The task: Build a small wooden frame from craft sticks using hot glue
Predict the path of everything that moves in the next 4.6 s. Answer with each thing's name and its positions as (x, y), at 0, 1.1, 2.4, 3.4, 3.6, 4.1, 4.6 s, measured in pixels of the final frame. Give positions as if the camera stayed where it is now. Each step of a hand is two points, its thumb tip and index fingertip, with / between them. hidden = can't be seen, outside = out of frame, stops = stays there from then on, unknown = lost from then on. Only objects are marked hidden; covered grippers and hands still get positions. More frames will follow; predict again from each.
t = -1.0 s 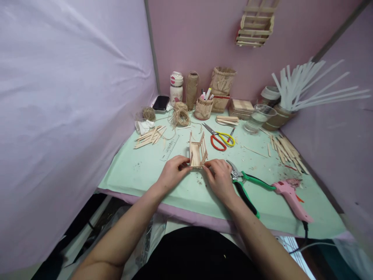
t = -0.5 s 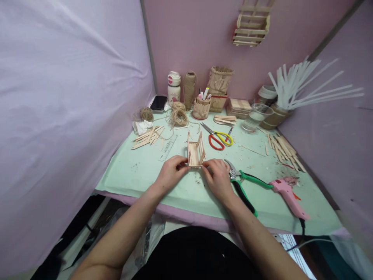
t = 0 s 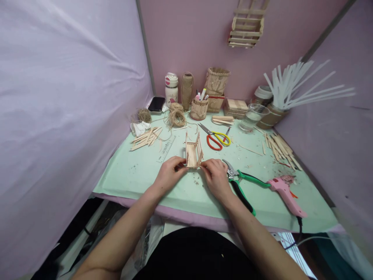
short wooden craft stick: (194, 167) (209, 189) (231, 178) (224, 178) (222, 178) (206, 183) (204, 181)
green-handled pruning shears: (239, 179) (239, 179) (247, 210) (251, 184) (251, 180) (238, 171) (238, 171)
left hand: (187, 167)/(188, 164) (203, 191)/(203, 197) (229, 180)/(231, 190) (235, 185)/(235, 193) (227, 187)/(228, 188) (201, 183)/(200, 184) (196, 182)/(196, 180)
right hand: (202, 166)/(200, 168) (221, 193)/(224, 175) (253, 230)/(238, 207) unknown

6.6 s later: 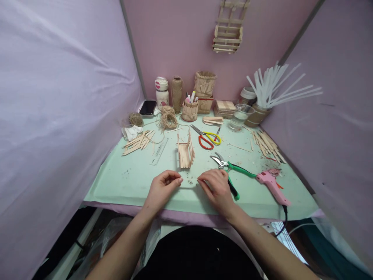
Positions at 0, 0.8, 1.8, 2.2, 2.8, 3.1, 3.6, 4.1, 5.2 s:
short wooden craft stick: (189, 184) (199, 189) (188, 178) (188, 178) (184, 178) (183, 176) stops
pink hot glue gun: (272, 185) (272, 185) (272, 181) (269, 178) (237, 194) (207, 190) (205, 187) stops
left hand: (183, 179)/(181, 178) (191, 188)/(189, 183) (183, 179)/(175, 166) (182, 178)/(174, 165) (180, 178)/(175, 165) (178, 174)/(175, 162) stops
right hand: (200, 179)/(199, 181) (212, 190)/(209, 191) (259, 188)/(275, 184) (262, 182)/(274, 184) (238, 200)/(233, 192) (210, 195)/(208, 190) (209, 191)/(207, 185) stops

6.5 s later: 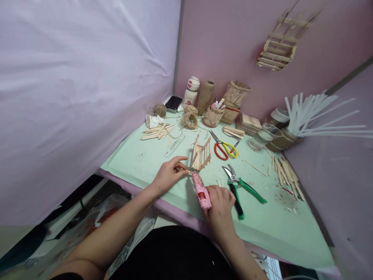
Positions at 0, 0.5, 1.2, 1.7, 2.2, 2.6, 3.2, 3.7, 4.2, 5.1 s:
short wooden craft stick: (190, 173) (190, 173) (189, 173) (189, 173) (191, 173) (192, 174) (194, 172) (197, 174) (197, 171) (197, 169)
pink hot glue gun: (201, 191) (200, 190) (200, 189) (200, 189) (202, 189) (230, 210) (287, 221) (292, 229) stops
left hand: (189, 172)/(188, 160) (189, 172)/(188, 160) (189, 172)/(188, 160) (189, 172)/(188, 160) (190, 172)/(188, 160) (188, 171)/(188, 160) (191, 170)/(189, 159) (192, 170)/(190, 160) (191, 168)/(191, 169) (190, 166)/(189, 163)
right hand: (205, 196)/(203, 192) (203, 194)/(202, 191) (203, 193)/(202, 191) (204, 193)/(202, 191) (203, 194)/(204, 191) (225, 205)/(229, 218) (281, 216)/(297, 216) (206, 174)/(204, 178) (208, 171)/(206, 175) (207, 170)/(205, 173)

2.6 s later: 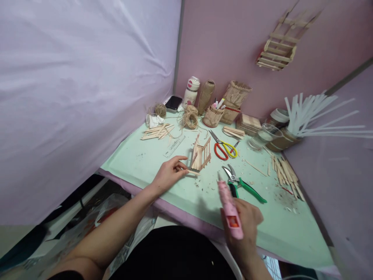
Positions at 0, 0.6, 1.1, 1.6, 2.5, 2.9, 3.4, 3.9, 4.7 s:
pink hot glue gun: (230, 210) (285, 221) (288, 229) stops
left hand: (188, 171)/(188, 160) (191, 170)/(189, 159) (192, 170)/(190, 160) (191, 168)/(191, 169) (190, 166)/(189, 163) (190, 166)/(190, 161) (191, 166)/(192, 155) (192, 167)/(197, 146) (194, 166)/(195, 148)
right hand: (225, 205)/(229, 218) (281, 216)/(297, 216) (206, 174)/(204, 178) (208, 171)/(206, 175) (207, 170)/(204, 173) stops

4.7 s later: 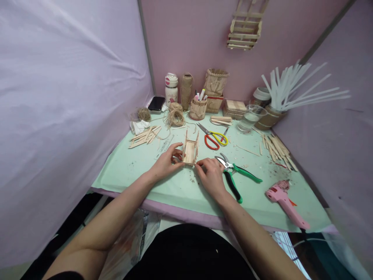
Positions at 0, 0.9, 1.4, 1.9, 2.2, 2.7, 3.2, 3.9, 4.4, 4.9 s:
craft stick frame: (191, 150) (191, 150) (190, 150) (190, 150) (190, 151) (193, 148) (193, 148) (194, 144) (194, 154) (197, 158)
short wooden craft stick: (188, 164) (188, 164) (188, 164) (188, 164) (188, 164) (189, 163) (189, 163) (193, 152) (194, 157) (195, 161)
left hand: (186, 164)/(183, 145) (186, 163)/(184, 152) (187, 163)/(185, 152) (186, 163)/(185, 152) (186, 163)/(184, 151) (186, 161)/(184, 152) (185, 163)/(183, 151) (188, 150)/(184, 141) (190, 154)/(186, 148) (193, 163)/(188, 152)
right hand: (197, 164)/(197, 167) (196, 164)/(196, 167) (197, 163)/(196, 167) (196, 163)/(196, 162) (195, 163)/(194, 160) (195, 162)/(193, 159) (195, 163)/(194, 159) (200, 152)/(197, 153) (201, 155)/(199, 161) (203, 161)/(200, 167)

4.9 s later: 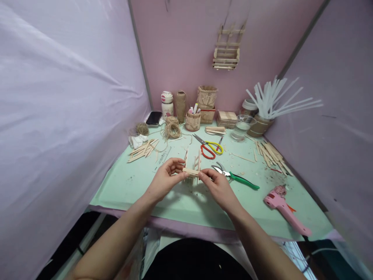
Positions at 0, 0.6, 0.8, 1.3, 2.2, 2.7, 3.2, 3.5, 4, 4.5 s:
craft stick frame: (192, 169) (195, 174) (195, 174) (195, 175) (194, 174) (194, 175) (194, 177) (195, 176) (188, 158) (186, 161)
short wooden craft stick: (191, 172) (192, 179) (192, 179) (192, 179) (192, 180) (193, 181) (195, 185) (195, 187) (186, 173) (184, 175)
left hand: (190, 173)/(185, 163) (191, 180)/(186, 169) (191, 181)/(186, 170) (191, 182)/(186, 170) (190, 182)/(184, 170) (190, 183)/(185, 171) (188, 183)/(185, 175) (190, 185)/(185, 175) (181, 172)/(178, 158) (178, 177)/(176, 163)
right hand: (199, 172)/(196, 177) (201, 179)/(199, 184) (202, 180)/(199, 185) (202, 179)/(200, 185) (204, 184)/(201, 175) (205, 184)/(202, 176) (202, 184)/(201, 186) (201, 186)/(201, 187) (194, 172)/(192, 171) (198, 180)/(197, 172)

